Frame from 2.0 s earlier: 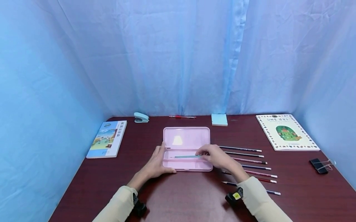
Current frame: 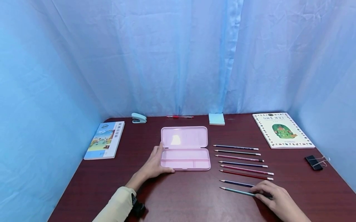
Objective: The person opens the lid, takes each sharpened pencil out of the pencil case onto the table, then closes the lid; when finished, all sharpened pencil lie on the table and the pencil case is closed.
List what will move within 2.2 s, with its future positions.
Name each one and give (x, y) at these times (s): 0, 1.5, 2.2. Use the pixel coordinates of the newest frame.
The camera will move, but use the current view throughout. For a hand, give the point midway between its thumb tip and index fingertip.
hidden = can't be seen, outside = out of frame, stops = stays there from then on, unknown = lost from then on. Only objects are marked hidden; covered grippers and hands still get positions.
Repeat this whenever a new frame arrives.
pink pencil case: (185, 149) (185, 149) (185, 158)
right hand: (254, 192) (208, 130) (205, 153)

